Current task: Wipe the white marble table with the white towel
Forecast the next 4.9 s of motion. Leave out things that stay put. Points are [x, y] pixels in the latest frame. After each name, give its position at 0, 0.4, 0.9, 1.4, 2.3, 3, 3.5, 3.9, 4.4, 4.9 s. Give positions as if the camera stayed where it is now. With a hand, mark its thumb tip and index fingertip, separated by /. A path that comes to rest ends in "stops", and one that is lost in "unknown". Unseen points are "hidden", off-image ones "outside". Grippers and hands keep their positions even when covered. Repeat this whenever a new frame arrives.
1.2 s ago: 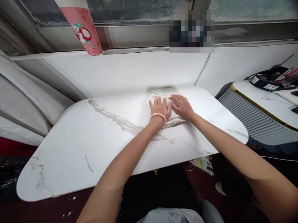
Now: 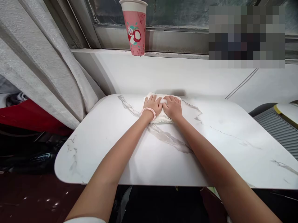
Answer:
white towel: [162, 109] [158, 103] [152, 110] [134, 154] [126, 109] [110, 109] [92, 147] [94, 159] [124, 108] [138, 107]
left hand: [160, 103]/[160, 98] [156, 95]/[158, 92] [149, 105]/[150, 100] [129, 148]/[128, 133] [123, 103]/[126, 98] [107, 104]/[109, 99] [91, 143]/[93, 130] [94, 151]/[96, 136] [120, 103]/[122, 98] [136, 102]/[138, 97]
right hand: [165, 103]/[162, 100] [161, 96]/[158, 94] [155, 106]/[153, 102] [134, 147]/[133, 137] [126, 103]/[126, 100] [110, 103]/[111, 101] [94, 141]/[97, 132] [98, 149]/[98, 141] [124, 103]/[123, 100] [141, 103]/[139, 100]

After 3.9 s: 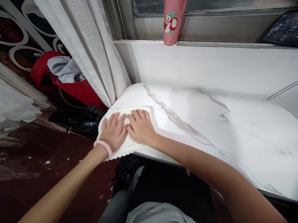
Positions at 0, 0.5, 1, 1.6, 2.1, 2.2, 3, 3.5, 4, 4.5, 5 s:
white towel: [124, 131] [148, 96] [161, 97] [161, 134] [181, 119] [183, 110] [195, 103] [222, 146] [243, 130] [234, 108] [241, 116]
left hand: [124, 125]/[125, 115] [146, 91]/[147, 87] [160, 92]/[161, 87] [160, 128]/[158, 115] [181, 113]/[180, 104] [184, 105]/[183, 97] [195, 97]/[194, 92] [225, 137]/[217, 122] [252, 124]/[243, 113] [238, 100]/[231, 95] [245, 110]/[237, 102]
right hand: [128, 124]/[127, 119] [149, 91]/[148, 88] [164, 93]/[162, 90] [164, 128]/[162, 120] [186, 113]/[181, 107] [188, 106]/[184, 101] [200, 99]/[196, 95] [230, 139]/[220, 128] [257, 125]/[246, 116] [240, 101]/[233, 96] [247, 110]/[239, 104]

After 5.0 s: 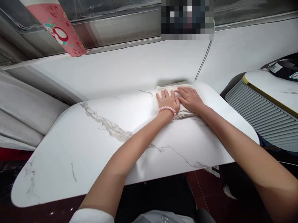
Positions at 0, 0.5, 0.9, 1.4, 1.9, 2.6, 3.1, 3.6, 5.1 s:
white towel: [177, 102] [213, 136] [214, 124] [199, 98] [192, 90] [197, 99] [213, 116] [215, 132] [173, 116]
left hand: [176, 97]/[171, 91] [216, 133]/[205, 116] [219, 121]/[210, 108] [201, 93]/[196, 87] [194, 84]/[190, 80] [199, 94]/[194, 88] [215, 113]/[209, 103] [216, 116]/[210, 112] [173, 102]/[172, 95]
right hand: [178, 96]/[173, 92] [215, 129]/[207, 119] [219, 117]/[211, 110] [201, 90]/[197, 88] [194, 82]/[190, 81] [202, 94]/[197, 89] [221, 113]/[212, 105] unknown

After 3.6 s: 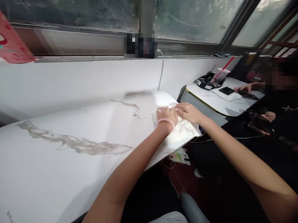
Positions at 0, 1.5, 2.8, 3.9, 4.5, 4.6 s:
white towel: [177, 126] [147, 120] [128, 119] [121, 157] [96, 128] [93, 126]
left hand: [175, 114]/[171, 112] [144, 108]/[143, 103] [123, 110]/[122, 105] [113, 145]/[114, 133] [86, 117]/[89, 114] [84, 115]/[87, 111]

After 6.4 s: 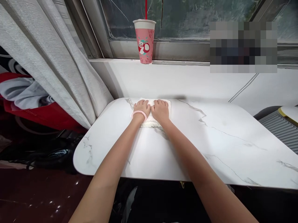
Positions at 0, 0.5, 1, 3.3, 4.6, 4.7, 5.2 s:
white towel: [151, 114] [149, 127] [137, 146] [124, 107] [112, 142] [112, 145] [139, 141]
left hand: [148, 105]/[148, 101] [145, 116]/[146, 111] [131, 135]/[134, 127] unknown
right hand: [155, 106]/[153, 105] [152, 117]/[152, 117] [137, 139]/[140, 135] [123, 97]/[125, 98] [110, 134]/[116, 130] [111, 139]/[117, 133] [138, 135]/[140, 130]

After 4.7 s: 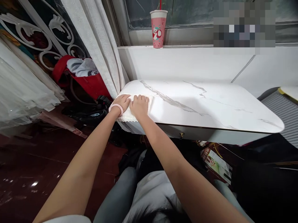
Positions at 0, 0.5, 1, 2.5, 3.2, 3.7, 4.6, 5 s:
white towel: [132, 108] [150, 107] [153, 95] [172, 92] [180, 110] [191, 110] [191, 91] [192, 88]
left hand: [129, 99]/[131, 96] [147, 98]/[147, 95] [150, 87]/[151, 86] [170, 84]/[169, 84] [178, 99]/[175, 97] [191, 101]/[186, 100] [189, 82]/[187, 81] [191, 79]/[188, 79]
right hand: [132, 100]/[135, 99] [151, 99]/[152, 98] [155, 87]/[155, 87] [176, 85]/[173, 84] [185, 100]/[181, 98] [198, 103]/[193, 100] [195, 81]/[192, 81] [197, 78]/[193, 79]

